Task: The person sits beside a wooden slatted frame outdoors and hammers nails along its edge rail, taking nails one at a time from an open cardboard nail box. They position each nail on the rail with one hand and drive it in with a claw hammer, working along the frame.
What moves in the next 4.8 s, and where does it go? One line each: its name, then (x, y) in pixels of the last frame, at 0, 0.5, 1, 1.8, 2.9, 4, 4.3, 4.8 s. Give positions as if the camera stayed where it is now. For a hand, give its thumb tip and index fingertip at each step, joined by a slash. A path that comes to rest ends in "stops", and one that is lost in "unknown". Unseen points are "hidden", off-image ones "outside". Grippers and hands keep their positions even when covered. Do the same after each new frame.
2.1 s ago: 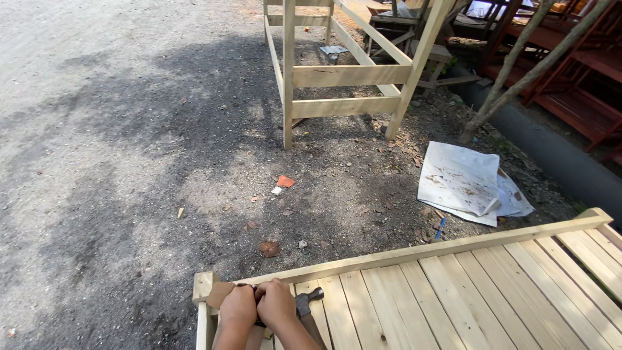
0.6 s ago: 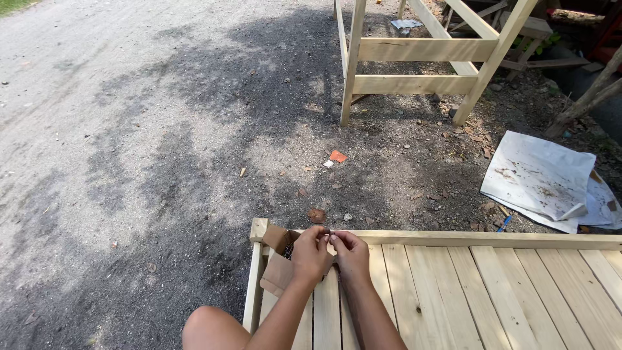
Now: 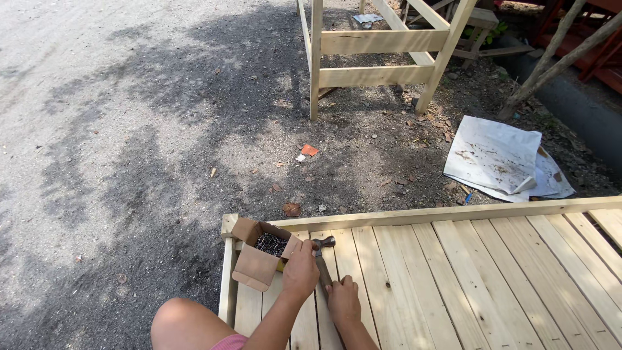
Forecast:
claw hammer with wooden handle: (326, 280) (326, 277) (385, 286) (411, 282) (411, 287) stops
small steel nail: (307, 237) (317, 249) (333, 247) (361, 247) (375, 244) (380, 244) stops
left hand: (313, 251)/(314, 246) (321, 252)/(320, 248) (337, 248)/(336, 242) (368, 242)/(364, 243) (376, 243)/(375, 243) (379, 244)/(378, 244) stops
right hand: (323, 281)/(330, 284) (314, 288)/(329, 272) (374, 272)/(378, 279) (411, 264)/(406, 278) (410, 276)/(406, 291) stops

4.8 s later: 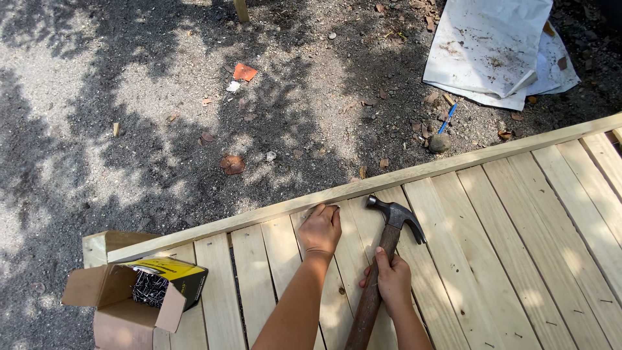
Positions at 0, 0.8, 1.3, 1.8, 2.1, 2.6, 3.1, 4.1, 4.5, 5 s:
claw hammer with wooden handle: (378, 269) (382, 262) (367, 257) (371, 267) (373, 269) (371, 270) (360, 261) (344, 281) (243, 285) (200, 294)
left hand: (338, 207)/(336, 208) (338, 210)/(337, 212) (336, 210)/(336, 210) (337, 209)/(336, 211) (335, 209)/(333, 213) (338, 266)/(338, 239) (337, 265)/(339, 239) (315, 239)/(320, 228) (135, 222)/(147, 217) (155, 245)/(161, 242)
right hand: (379, 246)/(374, 262) (369, 263)/(377, 266) (357, 256)/(369, 256) (360, 264)/(370, 269) (363, 264)/(373, 266) (361, 255)/(371, 259) (350, 246)/(361, 250) (334, 254)/(338, 268) (225, 253)/(237, 250) (184, 276)/(196, 279)

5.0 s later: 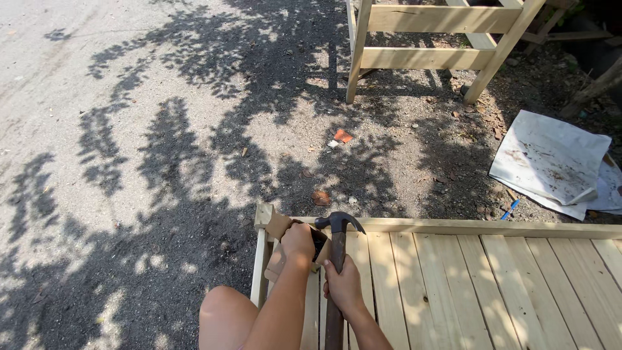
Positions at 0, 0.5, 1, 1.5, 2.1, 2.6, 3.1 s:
claw hammer with wooden handle: (336, 272) (344, 270) (407, 283) (425, 305) (425, 305) (421, 311) (509, 307)
small steel nail: hidden hidden (331, 214) (415, 253) (405, 268) (382, 281) (399, 267)
left hand: (304, 234)/(306, 234) (311, 229)/(311, 229) (340, 213)/(335, 208) (426, 250)/(426, 236) (404, 270)/(406, 261) (387, 280)/(385, 273) (403, 266)/(401, 258)
right hand: (324, 258)/(329, 264) (332, 256)/(338, 260) (395, 282)/(411, 266) (431, 268)/(432, 262) (414, 254)/(411, 252) (405, 298)/(424, 294) (493, 295)/(510, 301)

